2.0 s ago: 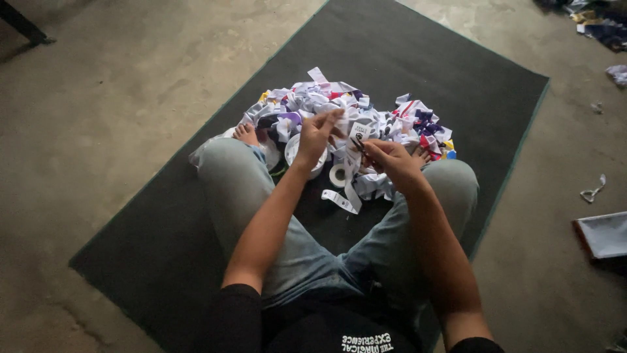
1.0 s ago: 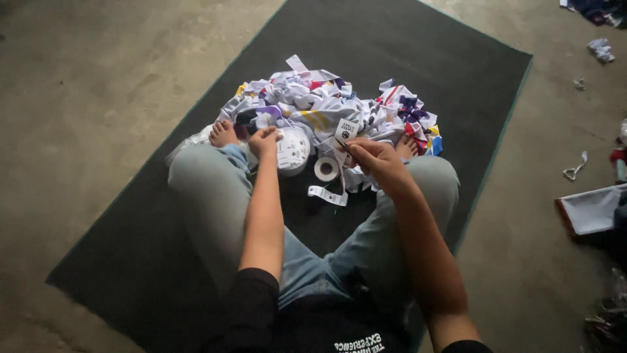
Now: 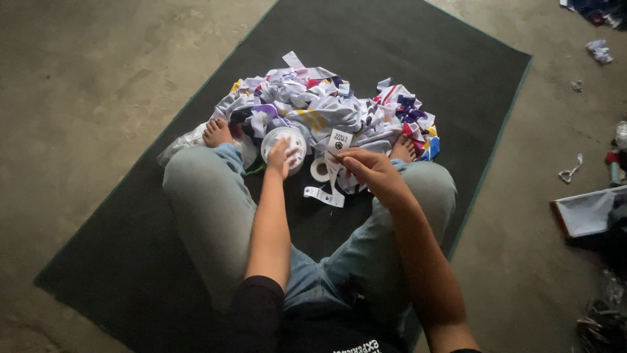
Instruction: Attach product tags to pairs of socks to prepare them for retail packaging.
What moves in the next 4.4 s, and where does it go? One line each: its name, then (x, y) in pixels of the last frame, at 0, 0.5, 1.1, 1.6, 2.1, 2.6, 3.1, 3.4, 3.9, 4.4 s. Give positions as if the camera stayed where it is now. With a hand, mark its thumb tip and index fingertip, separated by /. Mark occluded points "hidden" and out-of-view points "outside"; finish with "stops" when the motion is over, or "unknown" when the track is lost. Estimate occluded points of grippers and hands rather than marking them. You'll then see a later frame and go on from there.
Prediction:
white printed label strip: (333, 167) (332, 168) (333, 173) (331, 173) (331, 173) (328, 172) (298, 160) (312, 163) (334, 153) (352, 166)
small black thread snips: (336, 157) (337, 159) (336, 165) (334, 166) (334, 166) (328, 159) (302, 115) (328, 113) (356, 131) (375, 140)
left hand: (290, 138)/(284, 137) (279, 131)/(269, 129) (297, 158)/(284, 153) (307, 177)/(291, 165) (301, 177)/(294, 169) (307, 174)/(299, 168) (280, 95)/(293, 96) (316, 120)/(313, 107) (343, 143)/(336, 120) (355, 168)/(366, 158)
right hand: (345, 162)/(333, 157) (343, 162)/(331, 160) (346, 170)/(334, 167) (342, 168)/(331, 167) (342, 169)/(330, 166) (336, 161)/(326, 161) (312, 117)/(304, 122) (340, 115)/(334, 125) (364, 132)/(356, 140) (386, 144)/(373, 138)

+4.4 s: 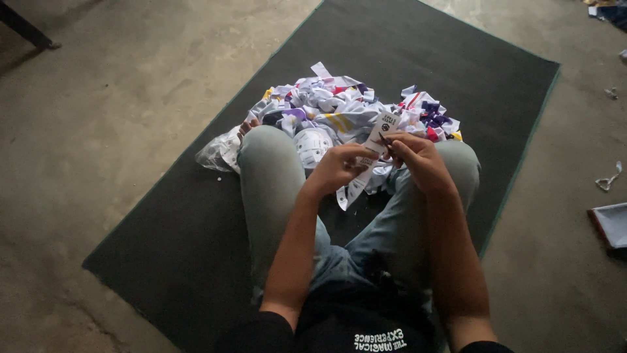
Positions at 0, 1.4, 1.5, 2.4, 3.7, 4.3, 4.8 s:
white printed label strip: (364, 167) (349, 172) stops
left hand: (367, 169)/(377, 159) (353, 161)/(364, 137) (353, 161)/(364, 137) stops
right hand: (396, 146)/(384, 141) (373, 153)/(365, 147) (375, 153)/(367, 148) (373, 154)/(366, 149) (372, 153)/(365, 148) stops

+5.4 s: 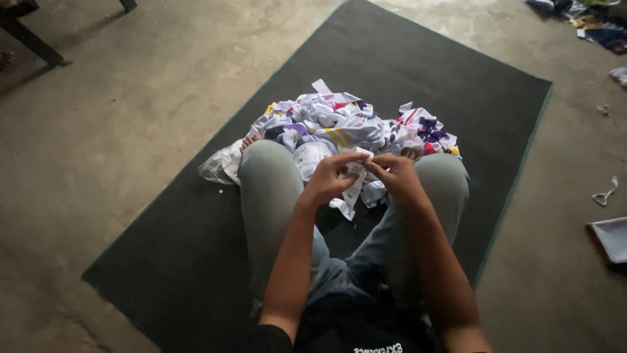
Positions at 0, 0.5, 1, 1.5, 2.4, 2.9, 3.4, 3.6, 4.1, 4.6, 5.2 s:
white printed label strip: (353, 189) (355, 185) (356, 187) (356, 187) (348, 173) (345, 178) (347, 177) (351, 171) (365, 175) (359, 175) (358, 165)
small black thread snips: hidden hidden hidden hidden (378, 152) (371, 164) (368, 166) (377, 160) (388, 167) (388, 183) (388, 173)
small white cut label: hidden hidden hidden hidden hidden hidden hidden (337, 143) (303, 172) (309, 163) (313, 164)
left hand: (358, 178)/(370, 155) (360, 178)/(370, 154) (362, 176)/(370, 152) (363, 176)/(372, 153) (354, 158)/(351, 131) (352, 158)/(348, 131) (352, 156)/(345, 135) (336, 140)/(335, 136) (307, 174)/(307, 170) (311, 165)/(311, 162) (313, 169)/(311, 159)
right hand: (360, 168)/(360, 164) (362, 165)/(361, 159) (362, 165)/(362, 159) (361, 165)/(360, 164) (384, 152)/(376, 150) (359, 169)/(365, 181) (356, 169)/(362, 187) (365, 162)/(364, 173) (375, 167)/(372, 178) (375, 184)/(366, 187) (376, 176)/(364, 177)

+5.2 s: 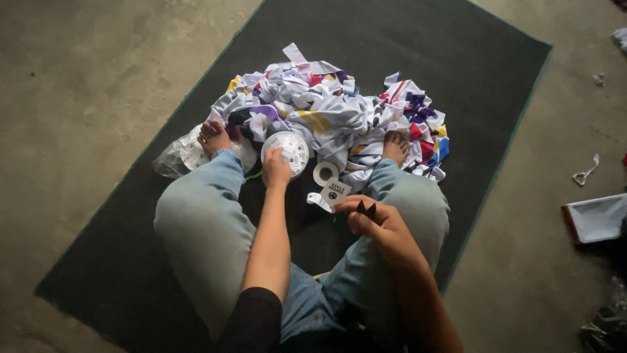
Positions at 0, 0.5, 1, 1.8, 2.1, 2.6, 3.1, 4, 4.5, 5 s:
white printed label strip: (331, 199) (333, 199) (334, 210) (340, 196) (348, 206) (348, 209) (324, 214) (339, 212) stops
small black thread snips: (366, 210) (370, 204) (380, 206) (395, 151) (395, 157) (396, 156) (375, 150) (394, 149) hidden hidden
left hand: (285, 161)/(283, 150) (324, 142)/(333, 140) (346, 200)/(339, 168) (347, 187)/(336, 148) (355, 195)/(348, 150) (351, 189)/(358, 185) (330, 178)/(332, 159) (341, 185)/(337, 155) stops
right hand: (352, 216)/(338, 212) (355, 209)/(348, 219) (363, 210)/(363, 221) (385, 159)/(374, 159) (383, 166)/(373, 168) (384, 166)/(379, 169) (379, 171)/(368, 159) (401, 131)/(387, 155) (369, 171)/(355, 162) (363, 184)/(353, 165)

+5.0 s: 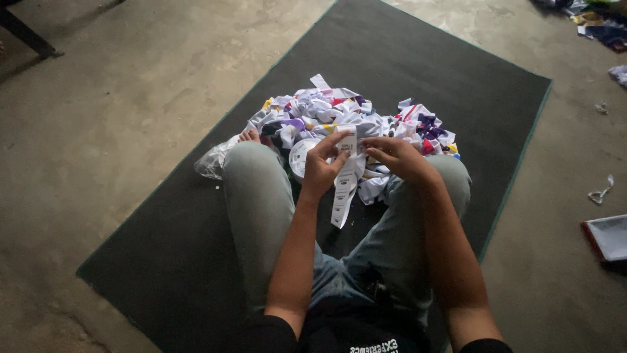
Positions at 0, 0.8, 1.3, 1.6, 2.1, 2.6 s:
left hand: (349, 152)/(348, 128) (361, 161)/(363, 140) stops

